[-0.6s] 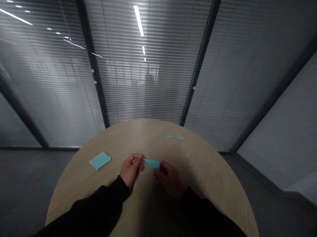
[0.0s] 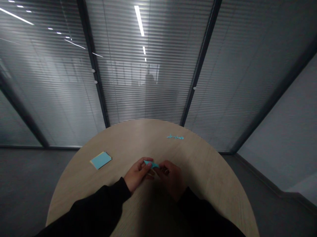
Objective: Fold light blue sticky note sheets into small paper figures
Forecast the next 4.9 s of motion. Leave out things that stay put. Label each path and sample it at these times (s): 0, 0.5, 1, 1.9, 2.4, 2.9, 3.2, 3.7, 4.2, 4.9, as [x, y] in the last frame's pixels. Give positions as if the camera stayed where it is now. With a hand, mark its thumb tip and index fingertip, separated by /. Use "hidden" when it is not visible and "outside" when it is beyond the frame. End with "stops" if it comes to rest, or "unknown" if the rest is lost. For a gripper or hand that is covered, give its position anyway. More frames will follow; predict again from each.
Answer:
folded light blue sticky note: [153, 165] [152, 170] [156, 161] [155, 160] [154, 160] [154, 163] [153, 165] [153, 166] [153, 167] [156, 171]
left hand: [152, 163]/[153, 161] [153, 169]/[152, 161] [150, 162]/[146, 154] [149, 165]/[148, 167] [149, 166]/[149, 169] [151, 167]/[148, 168] [152, 167]/[150, 158] [153, 166]/[153, 165] [153, 166]/[153, 168] [156, 170]/[153, 172]
right hand: [154, 168]/[157, 171] [156, 166]/[158, 171] [163, 160]/[166, 154] [163, 166]/[161, 165] [160, 167]/[160, 164] [159, 168]/[162, 170] [159, 168]/[162, 170] [158, 169]/[161, 171] [158, 169]/[161, 171] [158, 166]/[160, 170]

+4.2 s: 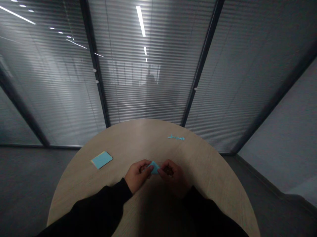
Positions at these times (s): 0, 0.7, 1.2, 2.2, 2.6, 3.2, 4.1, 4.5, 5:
left hand: [154, 166]/[154, 168] [157, 171]/[154, 172] [156, 168]/[154, 171] [151, 162]/[152, 165] [152, 162]/[152, 166] [151, 162]/[153, 166] [149, 160]/[152, 162] [147, 158]/[148, 162] [154, 162]/[153, 169]

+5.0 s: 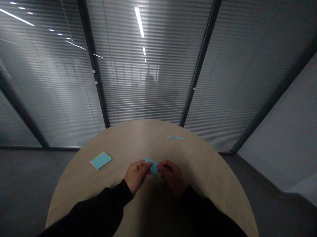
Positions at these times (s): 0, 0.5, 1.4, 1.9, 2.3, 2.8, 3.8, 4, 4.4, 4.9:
folded light blue sticky note: [153, 167] [155, 164] [157, 160] [158, 160] [155, 161] [156, 160] [155, 166] [154, 164] [155, 166] [155, 162]
left hand: [153, 163]/[152, 170] [156, 162]/[153, 170] [157, 166]/[157, 172] [157, 168]/[156, 176] [154, 163]/[154, 168] [155, 166]/[153, 174] [153, 162]/[151, 167] [152, 162]/[150, 167] [151, 159]/[151, 161] [148, 158]/[149, 160]
right hand: [158, 165]/[159, 170] [159, 163]/[161, 168] [163, 161]/[163, 165] [163, 160]/[163, 165] [161, 162]/[162, 167] [161, 162]/[162, 166] [159, 165]/[160, 169] [157, 166]/[158, 169] [158, 167]/[160, 170] [156, 168]/[156, 168]

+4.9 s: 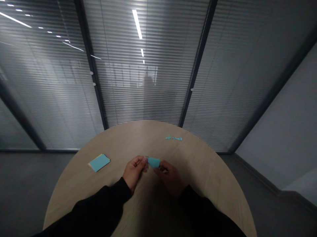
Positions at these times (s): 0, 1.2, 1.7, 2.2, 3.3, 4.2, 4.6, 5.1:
folded light blue sticky note: [154, 163] [156, 162] [156, 162] [158, 163] [156, 164] [154, 168] [154, 168] [153, 172]
left hand: [147, 158]/[148, 160] [152, 162]/[152, 166] [153, 164]/[151, 163] [156, 169]/[155, 165] [153, 168]/[153, 166] [153, 165]/[150, 167] [153, 165]/[152, 164] [154, 165]/[154, 167]

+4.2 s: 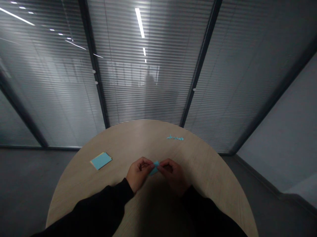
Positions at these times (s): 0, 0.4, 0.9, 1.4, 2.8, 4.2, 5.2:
left hand: [154, 165]/[151, 166] [154, 164]/[154, 163] [156, 164]/[155, 167] [156, 165]/[155, 167] [155, 164]/[154, 167] [157, 169]/[157, 170] [158, 170]/[158, 174]

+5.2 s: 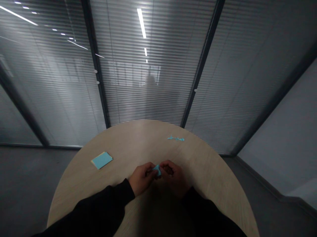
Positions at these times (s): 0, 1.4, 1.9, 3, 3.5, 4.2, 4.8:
right hand: [159, 168]/[159, 168] [159, 168]/[160, 170] [162, 165]/[165, 164] [159, 168]/[161, 161] [159, 166]/[161, 163] [160, 166]/[161, 167] [162, 164]/[163, 158]

